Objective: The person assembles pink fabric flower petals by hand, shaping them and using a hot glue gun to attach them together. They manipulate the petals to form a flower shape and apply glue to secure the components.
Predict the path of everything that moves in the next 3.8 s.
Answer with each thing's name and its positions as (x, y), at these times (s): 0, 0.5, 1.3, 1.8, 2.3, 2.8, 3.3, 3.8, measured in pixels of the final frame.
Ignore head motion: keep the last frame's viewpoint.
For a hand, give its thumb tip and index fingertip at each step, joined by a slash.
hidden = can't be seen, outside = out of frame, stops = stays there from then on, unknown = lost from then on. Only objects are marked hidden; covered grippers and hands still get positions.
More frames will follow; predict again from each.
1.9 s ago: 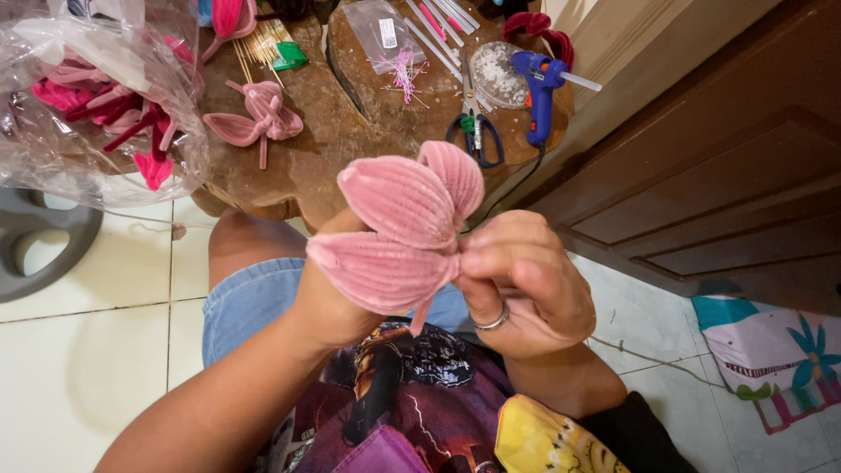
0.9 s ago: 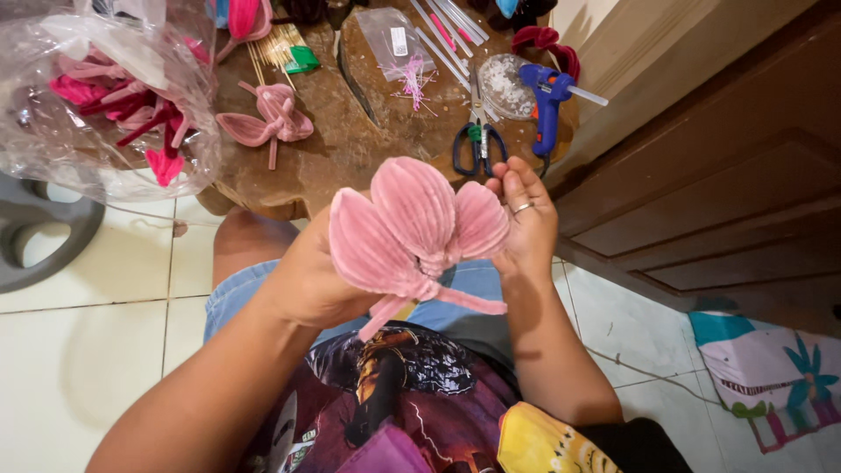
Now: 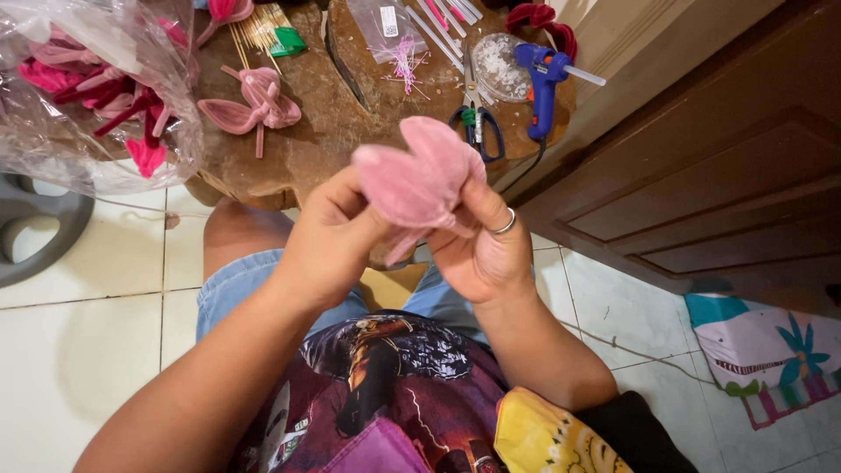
pink three-petal fabric flower: (418, 177) (485, 136) (464, 153) (463, 155) (466, 158) (467, 157) (429, 153) (386, 136)
left hand: (405, 209)/(405, 205) (372, 193)/(365, 167) (423, 191)/(429, 179) (432, 200)/(437, 182) (430, 206)/(437, 189) (433, 207)/(427, 171) (439, 209)/(431, 184) (389, 196)/(390, 184)
right hand: (468, 194)/(447, 175) (524, 163)/(509, 150) (476, 195)/(544, 140) (480, 197)/(543, 142) (486, 197)/(549, 144) (481, 195)/(543, 141) (466, 188)/(458, 152) (547, 113)/(576, 101)

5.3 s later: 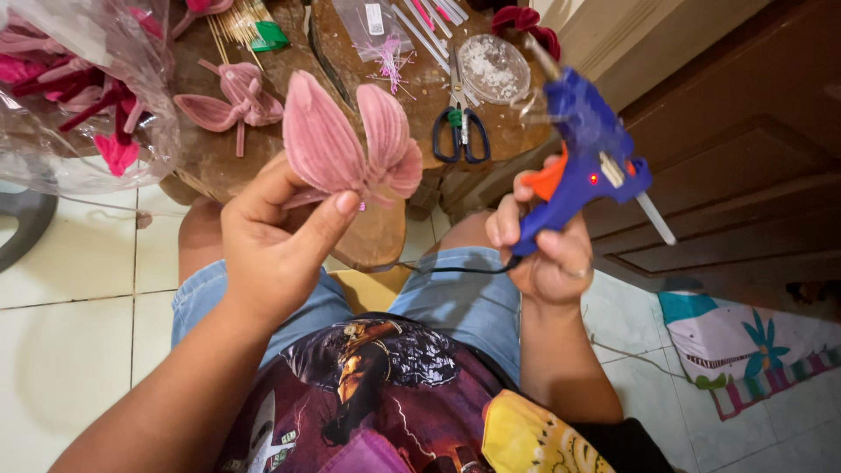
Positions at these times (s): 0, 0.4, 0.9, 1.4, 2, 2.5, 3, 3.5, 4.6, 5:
pink three-petal fabric flower: (351, 145) (371, 158) (381, 155) (387, 157) (390, 166) (395, 176) (400, 192) (390, 192) (379, 235) (377, 224)
blue hot glue gun: (585, 151) (552, 271) (524, 272) (521, 275) (522, 270) (525, 261) (532, 267) (615, 115) (553, 75) (530, 63)
left hand: (354, 204)/(349, 176) (378, 225)/(377, 212) (389, 222)/(391, 209) (395, 223)/(393, 211) (396, 226)/(400, 213) (402, 233)/(415, 228) (394, 246)/(403, 238) (379, 251)/(385, 234) (342, 309)/(359, 280) (340, 284)/(359, 269)
right hand: (546, 245)/(547, 173) (529, 306)/(546, 241) (500, 301)/(494, 273) (498, 307)/(517, 254) (497, 299)/(517, 254) (495, 292)/(519, 245) (497, 300)/(516, 249) (583, 122)/(580, 126) (525, 97)/(538, 91) (514, 88)/(525, 79)

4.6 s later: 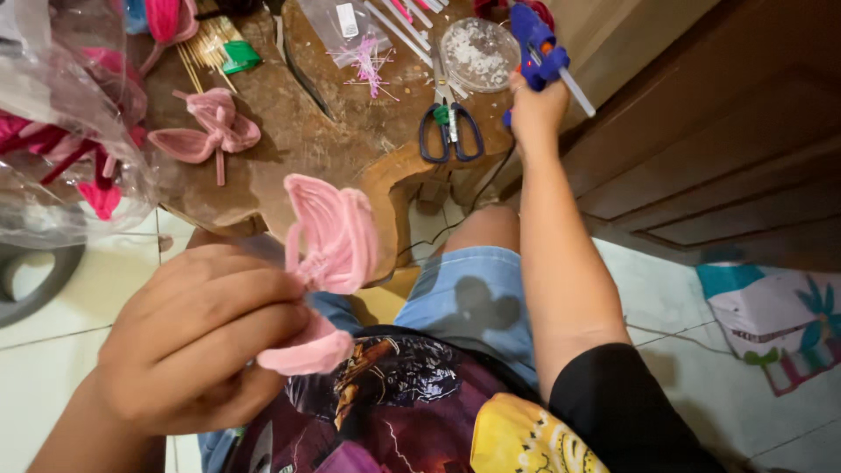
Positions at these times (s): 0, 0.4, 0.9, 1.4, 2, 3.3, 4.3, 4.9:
pink three-petal fabric flower: (326, 269) (319, 259) (310, 226) (372, 197) (366, 194) (387, 178) (396, 169) (392, 172)
blue hot glue gun: (536, 53) (512, 43) stops
left hand: (285, 357)/(307, 321) (278, 332)/(306, 309) (284, 294)/(295, 273) (356, 270)/(351, 253) (358, 268)/(363, 230) (375, 269)/(372, 243) (381, 267)/(382, 242) (382, 267)/(382, 239)
right hand: (514, 78)/(529, 69) (502, 69)/(513, 57) (554, 125)/(561, 116) (425, 250)/(399, 207) (452, 277)/(369, 188) (443, 234)/(414, 199) (455, 223)/(412, 185) (432, 232)/(418, 176)

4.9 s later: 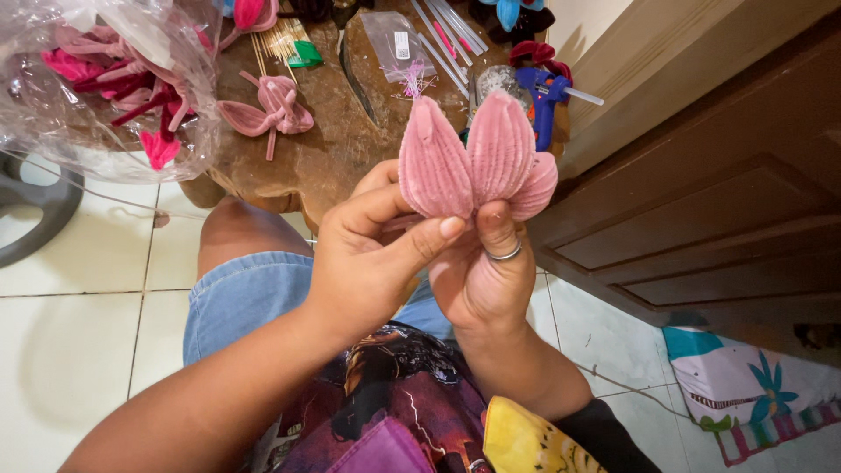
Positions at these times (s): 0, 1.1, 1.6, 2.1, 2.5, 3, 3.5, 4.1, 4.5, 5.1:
pink three-petal fabric flower: (473, 163) (473, 177) (580, 259) (505, 186) (486, 169) (482, 165) (477, 164) (465, 155) (471, 158) (468, 150)
left hand: (457, 234)/(458, 213) (457, 249)/(460, 213) (496, 246)/(489, 252) (488, 256)/(481, 229) (475, 233)/(476, 218) (475, 229)/(481, 209) (473, 230)/(471, 208) (459, 222)/(451, 200) (460, 221)/(458, 211) (456, 208)/(459, 191)
right hand: (495, 217)/(482, 174) (500, 234)/(487, 181) (413, 281)/(455, 246) (531, 229)/(479, 176) (511, 214)/(509, 155) (505, 219)/(483, 172) (496, 215)/(474, 173) (479, 200)/(482, 160) (486, 213)/(478, 162) (479, 199)/(482, 166)

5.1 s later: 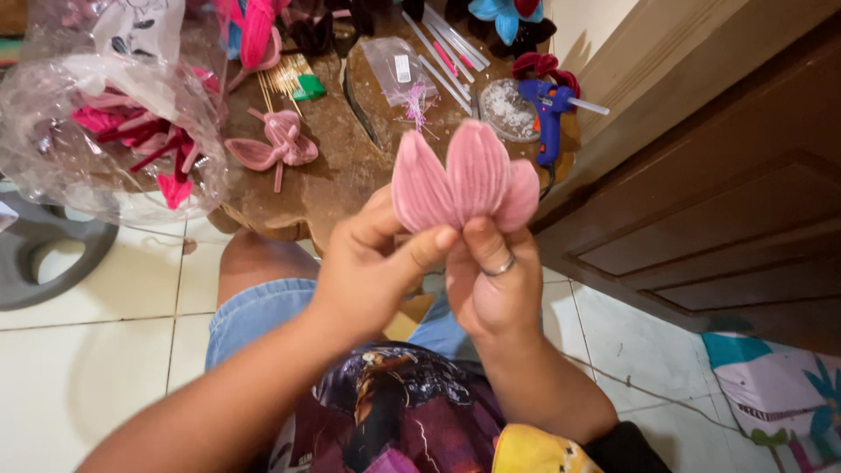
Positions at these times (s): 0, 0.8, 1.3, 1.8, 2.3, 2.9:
pink three-petal fabric flower: (461, 181) (461, 195) (427, 176) (210, 258) (496, 205) (428, 194)
left hand: (449, 242)/(453, 223) (444, 255)/(451, 237) (426, 226)/(421, 213) (165, 359)/(159, 321) (484, 257)/(484, 254) (429, 257)/(424, 257)
right hand: (476, 228)/(478, 193) (466, 243)/(490, 194) (427, 220)/(477, 171) (226, 288)/(237, 196) (517, 245)/(555, 208) (448, 245)/(485, 195)

